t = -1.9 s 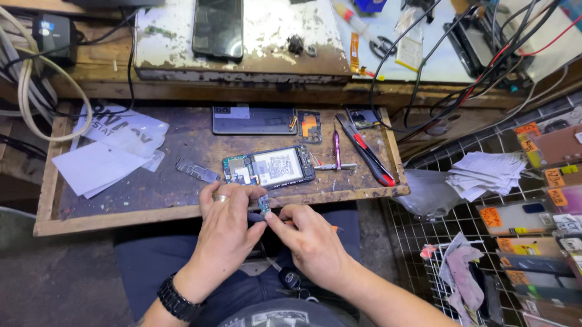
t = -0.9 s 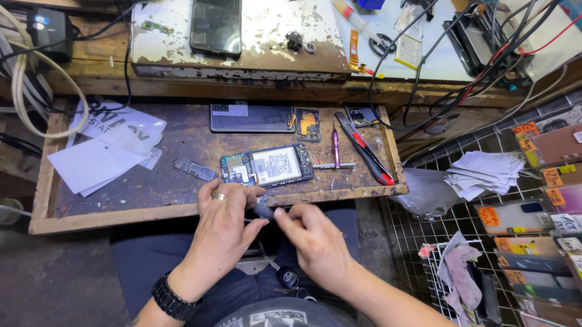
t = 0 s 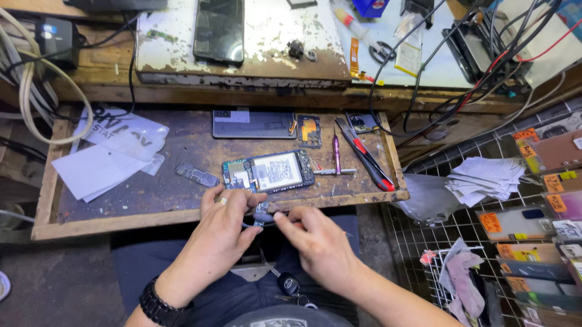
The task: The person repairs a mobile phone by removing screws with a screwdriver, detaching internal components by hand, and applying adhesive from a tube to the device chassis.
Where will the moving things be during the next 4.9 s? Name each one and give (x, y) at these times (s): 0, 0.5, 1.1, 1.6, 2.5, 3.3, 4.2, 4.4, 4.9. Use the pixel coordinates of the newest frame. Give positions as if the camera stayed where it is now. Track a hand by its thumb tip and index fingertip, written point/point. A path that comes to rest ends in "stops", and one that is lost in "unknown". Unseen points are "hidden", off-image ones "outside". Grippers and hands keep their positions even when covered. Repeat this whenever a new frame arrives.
small green-blue circuit board: (259, 218) (258, 215) (262, 207) (257, 204) (255, 202) (251, 207) (251, 205) (252, 204) (256, 203)
dark cleaning brush with orange handle end: (269, 215) (276, 206) (275, 218) (270, 208) (275, 198) (263, 204) (267, 203) (273, 194) (272, 209)
left hand: (256, 228)/(254, 199) (256, 227)/(251, 203) (258, 220)/(257, 206) (251, 218)/(249, 212) (250, 214)/(247, 209) (246, 216)/(245, 210) stops
right hand: (301, 234)/(276, 210) (302, 230)/(286, 207) (292, 240)/(284, 218) (286, 234)/(277, 210) (295, 226)/(284, 202) (288, 227)/(274, 203) (287, 229)/(277, 207) (293, 222)/(283, 198) (298, 227)/(281, 205)

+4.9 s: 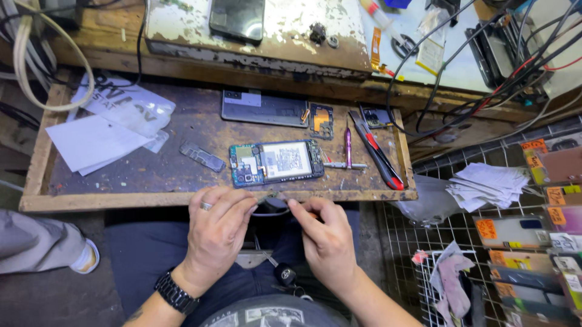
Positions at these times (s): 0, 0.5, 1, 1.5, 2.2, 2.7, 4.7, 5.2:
small green-blue circuit board: (265, 197) (258, 196) (264, 196) (263, 196) (265, 196) (253, 198) hidden (234, 200)
dark cleaning brush with orange handle end: (279, 203) (269, 198) (265, 203) (264, 207) (337, 169) (357, 194) stops
small white needle-tip squeeze bottle: hidden hidden hidden hidden hidden hidden outside (286, 120)
left hand: (250, 209)/(252, 199) (252, 207)/(252, 198) (252, 208)/(251, 201) (250, 208)/(250, 201) (246, 219)/(253, 202) (237, 212)/(235, 203) (157, 162)/(158, 156) (215, 209)/(214, 201)
right hand: (305, 224)/(291, 201) (297, 222)/(284, 199) (297, 223)/(281, 200) (295, 228)/(278, 203) (360, 182)/(354, 172) (385, 107)/(391, 95) outside (286, 140)/(294, 97)

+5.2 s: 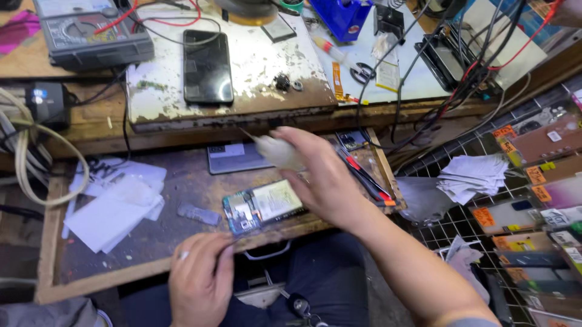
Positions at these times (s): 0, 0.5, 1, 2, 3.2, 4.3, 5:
small green-blue circuit board: (244, 236) (301, 244) (296, 235) (295, 235) (296, 237) (299, 245) (298, 243)
small white needle-tip squeeze bottle: (280, 153) (349, 224) (332, 219) (330, 222) (336, 212) (339, 236) (350, 223)
left hand: (227, 248)/(224, 241) (290, 247)/(290, 242) (286, 239)/(284, 234) (287, 241)/(285, 236) (285, 243)/(284, 238) (290, 256)/(282, 259) (288, 252)/(281, 253)
right hand: (283, 170)/(283, 131) (369, 232)/(352, 211) (352, 226)/(332, 206) (344, 231)/(328, 209) (355, 216)/(339, 195) (352, 239)/(339, 225) (365, 226)/(354, 209)

